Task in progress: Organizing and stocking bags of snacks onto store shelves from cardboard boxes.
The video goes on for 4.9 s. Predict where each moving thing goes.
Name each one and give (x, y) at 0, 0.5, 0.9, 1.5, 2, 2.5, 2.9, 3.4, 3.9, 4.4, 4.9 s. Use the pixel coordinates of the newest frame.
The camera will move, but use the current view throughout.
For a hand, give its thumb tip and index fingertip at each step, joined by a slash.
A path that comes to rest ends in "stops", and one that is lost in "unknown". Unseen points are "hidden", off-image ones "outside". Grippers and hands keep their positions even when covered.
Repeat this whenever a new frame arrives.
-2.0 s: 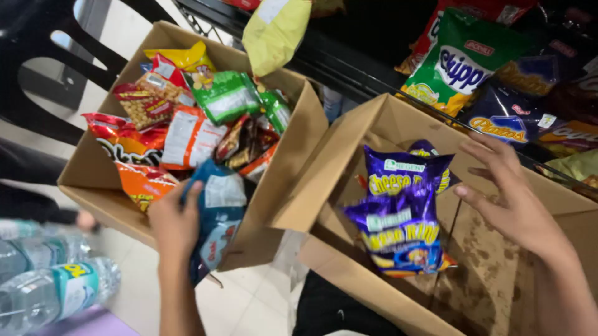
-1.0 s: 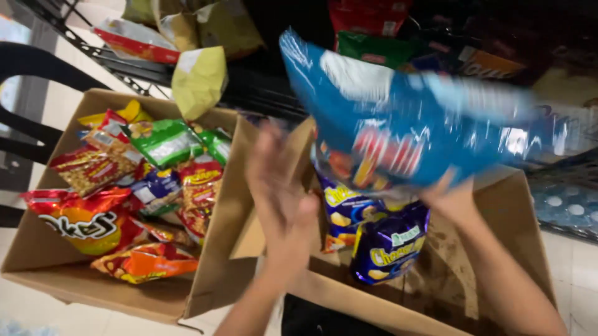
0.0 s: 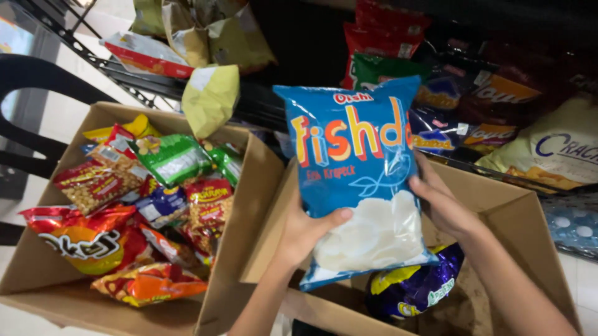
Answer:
blue Oishi Fishda bag: (360, 177) (331, 62) (317, 9) (316, 16) outside outside outside (328, 1) (331, 13) stops
small pale yellow Crackling bag: (210, 99) (210, 99) (210, 99) (210, 99) (210, 99) (210, 99) (210, 99) (210, 99) (210, 99) (210, 99) (224, 80)
left hand: (349, 213)/(323, 174) (263, 143)/(249, 125) (262, 162)/(266, 131) (265, 157)/(269, 134) (264, 161)/(271, 136) (262, 159)/(269, 135) (262, 159)/(270, 135) (265, 162)/(272, 137) (263, 158)/(271, 137) (252, 155)/(261, 138) (245, 98)/(202, 68)
right hand: (416, 177)/(408, 151) (353, 61)/(351, 64) outside (308, 26)/outside (325, 2)/outside outside outside (348, 11)/outside (282, 30)/(270, 7) (352, 177)/(339, 150) (431, 243)/(419, 218)

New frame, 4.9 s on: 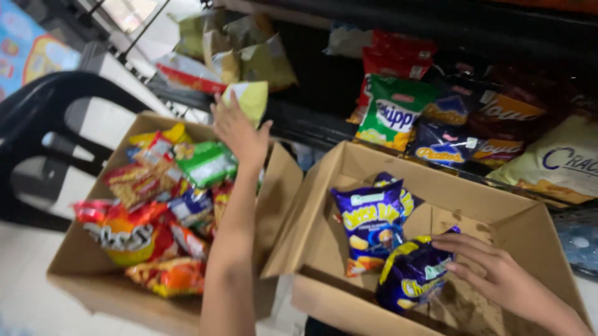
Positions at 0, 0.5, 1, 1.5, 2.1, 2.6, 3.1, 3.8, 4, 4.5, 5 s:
small pale yellow Crackling bag: (247, 101) (283, 101) (436, 214) (458, 203) stops
red-orange Okeji bag: (126, 233) (126, 233) (126, 233) (145, 232) (184, 163) (373, 205) (373, 211) (363, 222) (359, 220) (366, 135) (324, 67)
left hand: (266, 118)/(229, 90) (263, 123)/(254, 110) (386, 231)/(382, 210) (161, 227)/(90, 229) (214, 199)/(108, 185) (367, 180)/(335, 124) (322, 161)/(326, 163) (308, 168)/(306, 176) (305, 162)/(297, 167) (259, 163)/(263, 156) (306, 121)/(297, 100)
right hand: (448, 269)/(435, 242) (478, 248)/(473, 227) (457, 270)/(464, 222) (486, 212)/(497, 185) (339, 251)/(333, 186) (414, 256)/(407, 191) (423, 257)/(412, 195) (422, 270)/(403, 208) (420, 271)/(404, 207) (416, 186)/(419, 153) (373, 99)/(362, 99)

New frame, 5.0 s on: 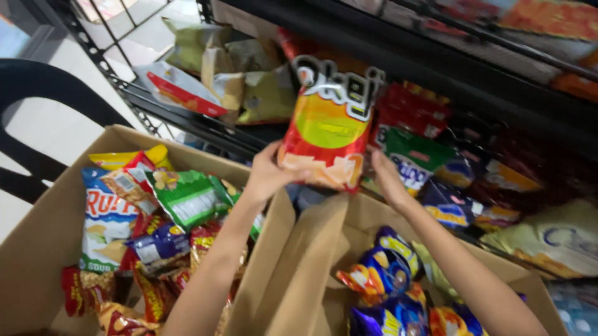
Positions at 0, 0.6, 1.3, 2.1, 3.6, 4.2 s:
red-orange Okeji bag: (329, 117) (357, 101) (359, 94) (344, 95) (354, 100) (354, 100)
green Vcut chip bag: (185, 198) (185, 198) (185, 198) (185, 198) (397, 289) (407, 261)
green Vcut chip bag: (238, 201) (238, 201) (238, 201) (238, 201) outside hidden
blue and white Ruffles bag: (107, 219) (107, 219) (107, 219) (107, 219) (107, 219) (130, 215)
left hand: (307, 172)/(297, 145) (342, 123)/(326, 97) (379, 106)/(331, 91) (371, 111)/(367, 86) outside/(396, 317) (125, 225)/(97, 233)
right hand: (374, 156)/(361, 152) (344, 189)/(343, 168) (345, 195)/(347, 180) (340, 198)/(340, 185) (346, 204)/(335, 177) (341, 208)/(341, 176)

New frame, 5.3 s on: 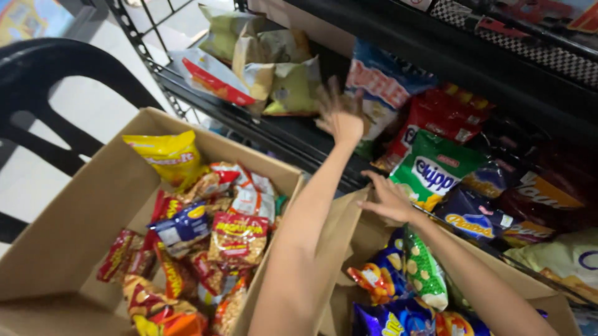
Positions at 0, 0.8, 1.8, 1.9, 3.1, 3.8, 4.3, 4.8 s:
purple Cheese Ring bag: (392, 319) (392, 319) (392, 319) (392, 319) (392, 319) (392, 319) (392, 319) (399, 331)
green Vcut chip bag: (425, 271) (425, 271) (425, 271) (425, 271) (446, 305) outside outside outside
blue and white Ruffles bag: (381, 93) (384, 91) (372, 92) (373, 91) (381, 113) stops
bunch of Nagaraya nut packets: (237, 239) (237, 239) (237, 239) (237, 239) (242, 224) (186, 232) outside outside
left hand: (360, 96)/(340, 81) (358, 91)/(339, 85) (409, 111)/(403, 76) (408, 122)/(404, 85) (253, 232)/(212, 211) (187, 240)/(174, 193) outside/(454, 307) (413, 316)/(405, 287)
right hand: (358, 206)/(365, 173) (358, 202)/(364, 168) (353, 200)/(362, 166) (353, 199)/(360, 166) (408, 258)/(392, 257) outside outside outside/(593, 332)

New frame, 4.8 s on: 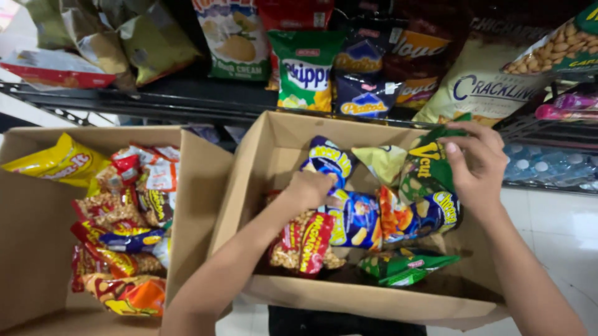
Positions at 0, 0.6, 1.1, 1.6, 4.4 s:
purple Cheese Ring bag: (350, 219) (376, 173) (331, 153) (322, 119) (247, 65)
green Vcut chip bag: (432, 163) (328, 144) stops
squarish open cardboard box: (98, 233) (98, 233) (98, 233) (98, 233) (38, 257)
left hand: (335, 206)/(326, 185) (336, 166)/(327, 138) (301, 144)/(303, 118) (307, 152)/(270, 97) (112, 301)/(77, 280)
right hand: (447, 145)/(443, 143) (428, 191)/(414, 152) (410, 194)/(398, 131) (326, 132)/(326, 105) unknown

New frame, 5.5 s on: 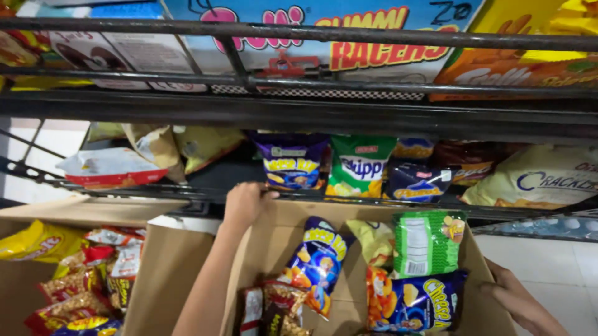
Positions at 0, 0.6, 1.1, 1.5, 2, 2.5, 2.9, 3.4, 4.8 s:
purple Cheese Ring bag: (292, 162) (292, 162) (292, 162) (292, 162) (292, 162) (292, 162) (292, 162) (255, 161) (257, 102)
wide stained cardboard box with flap: (360, 280) (326, 296) (322, 301) (305, 295) (300, 287) (307, 284) (275, 284) (279, 242) (279, 242)
olive-yellow snack bag: (210, 145) (210, 145) (210, 145) (210, 145) (210, 145) (210, 145) (210, 145) (227, 139) (188, 135)
cream-colored snack bag: (154, 147) (154, 147) (154, 147) (154, 147) (154, 147) (154, 147) (154, 147) (154, 147) (111, 168)
left hand: (276, 194)/(266, 189) (267, 198)/(261, 196) (202, 197)/(194, 201) (217, 191)/(198, 201) (227, 194)/(208, 199) (200, 215)/(198, 189) (197, 210)/(202, 188) (260, 153)/(268, 142) (214, 153)/(212, 138)
right hand: (479, 288)/(469, 259) (434, 296)/(427, 263) (428, 284)/(422, 251) (408, 276)/(403, 243) (391, 261)/(387, 235) (396, 246)/(395, 222) (328, 177)/(331, 153) (285, 171)/(280, 140) (258, 93)/(250, 77)

